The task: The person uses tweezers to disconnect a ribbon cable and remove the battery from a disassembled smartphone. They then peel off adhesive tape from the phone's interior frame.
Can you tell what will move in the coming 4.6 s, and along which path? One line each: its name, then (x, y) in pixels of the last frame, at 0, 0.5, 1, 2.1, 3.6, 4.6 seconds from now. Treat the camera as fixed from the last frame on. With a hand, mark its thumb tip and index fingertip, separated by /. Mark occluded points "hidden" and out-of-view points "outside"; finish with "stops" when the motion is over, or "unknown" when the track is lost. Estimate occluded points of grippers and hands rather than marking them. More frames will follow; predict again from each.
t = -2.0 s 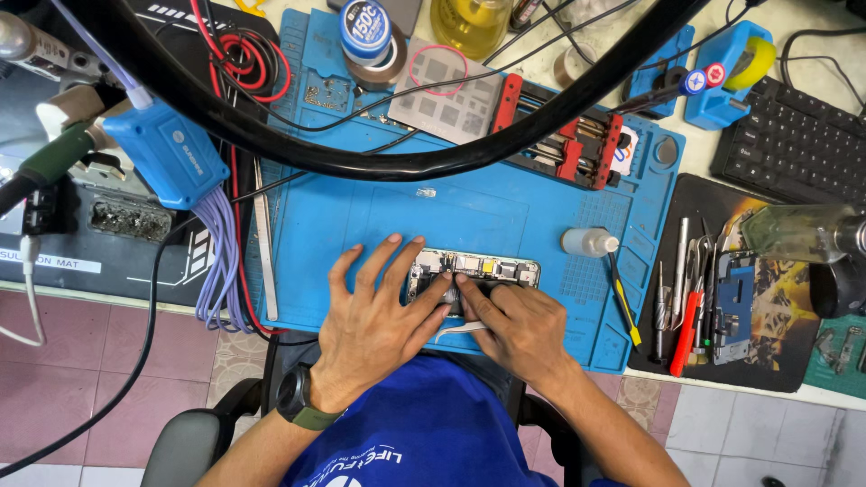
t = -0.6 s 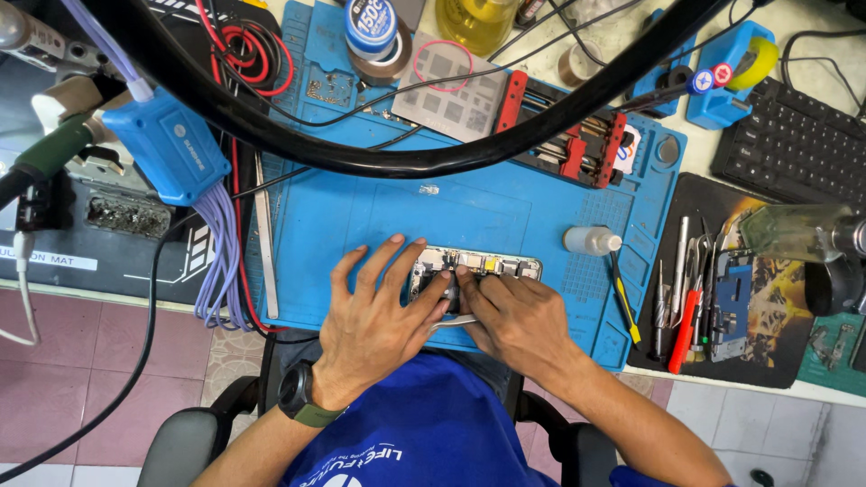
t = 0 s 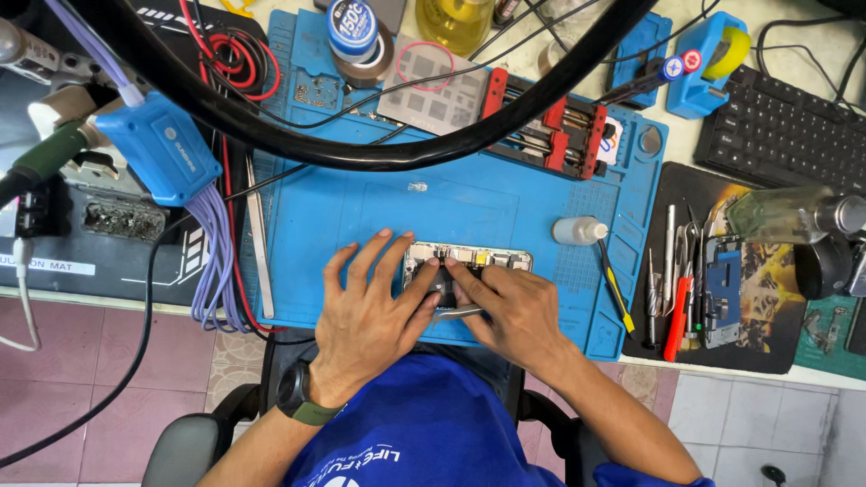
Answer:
curved metal tweezers: (467, 311) (459, 312) (462, 315) (445, 320) (465, 279) (458, 276)
right hand: (458, 292)/(448, 260) (447, 300)/(441, 261) (456, 296)/(452, 261) (437, 307)/(437, 263) (474, 295)/(465, 265) (465, 298)/(459, 269)

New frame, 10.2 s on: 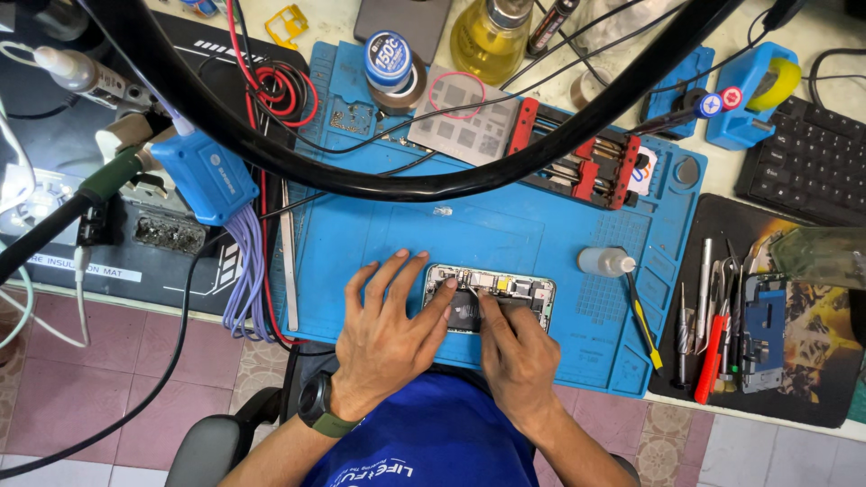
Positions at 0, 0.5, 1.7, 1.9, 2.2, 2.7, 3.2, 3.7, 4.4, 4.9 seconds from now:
curved metal tweezers: (479, 296) (479, 297) (479, 303) (481, 303) (482, 303) (491, 305) (499, 311) (494, 312) (509, 305) (473, 337)
right hand: (485, 314)/(483, 292) (487, 313)/(484, 293) (487, 317)/(486, 297) (486, 316)/(485, 298) (488, 317)/(487, 298) (490, 312)/(490, 295) (489, 309)/(489, 289) (489, 309)/(488, 289) (503, 307)/(506, 289) (468, 324)/(468, 295)

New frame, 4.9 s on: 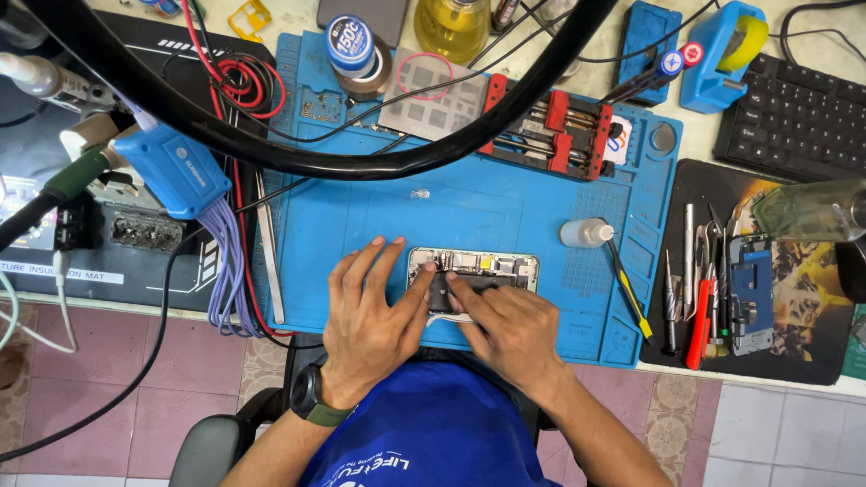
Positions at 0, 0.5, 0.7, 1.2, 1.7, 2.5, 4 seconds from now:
curved metal tweezers: (457, 318) (448, 309) (448, 308) (446, 300) (447, 306) (448, 303) (457, 311)
right hand: (453, 306)/(450, 276) (442, 295)/(440, 262) (442, 294)/(439, 262) (446, 289)/(442, 261) (445, 290)/(440, 260) (444, 291)/(442, 261) (459, 297)/(451, 264)

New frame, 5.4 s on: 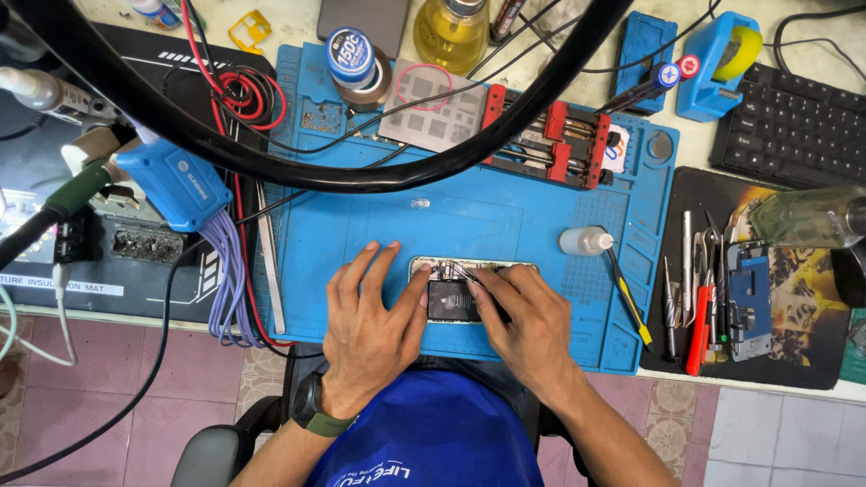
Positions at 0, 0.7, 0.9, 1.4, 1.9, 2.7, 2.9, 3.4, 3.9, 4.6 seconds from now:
curved metal tweezers: (483, 288) (478, 289) (477, 294) (464, 287) (465, 288) (485, 298) (478, 301) stops
left hand: (423, 297)/(425, 270) (422, 296)/(423, 269) (422, 297)/(424, 269) (423, 297)/(423, 268) (424, 297)/(423, 269) (437, 292)/(438, 257) (440, 284)/(434, 260) (438, 286)/(438, 266) (430, 279)/(437, 255) (423, 289)/(441, 269)

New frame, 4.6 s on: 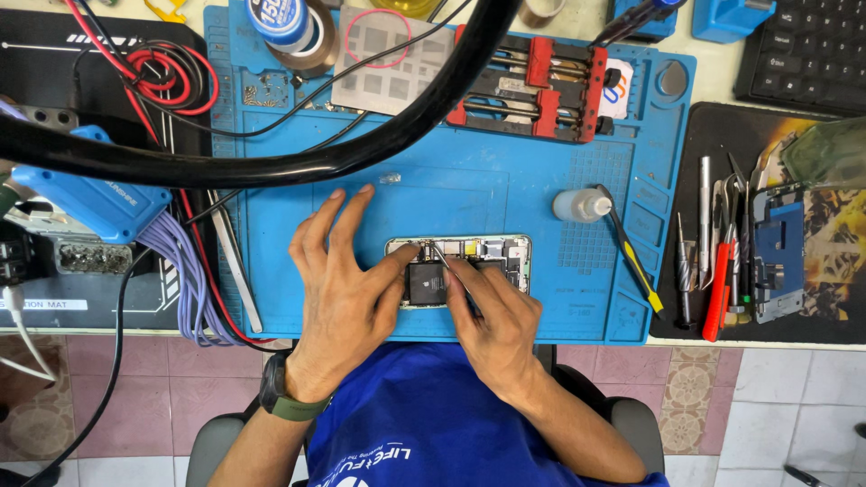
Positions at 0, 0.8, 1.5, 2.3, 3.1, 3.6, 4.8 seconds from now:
curved metal tweezers: (456, 280) (455, 276) (465, 274) (453, 276) (456, 284) (463, 282) (518, 268)
left hand: (396, 273)/(414, 250) (393, 273)/(422, 247) (392, 259)/(416, 247) (389, 266)/(410, 256) (392, 268)/(407, 258) (392, 268)/(405, 259) (415, 325)/(399, 233)
right hand: (448, 275)/(450, 258) (449, 274)/(453, 257) (456, 273)/(460, 251) (449, 281)/(450, 261) (451, 283)/(452, 265) (453, 281)/(456, 260) (506, 268)/(514, 242)

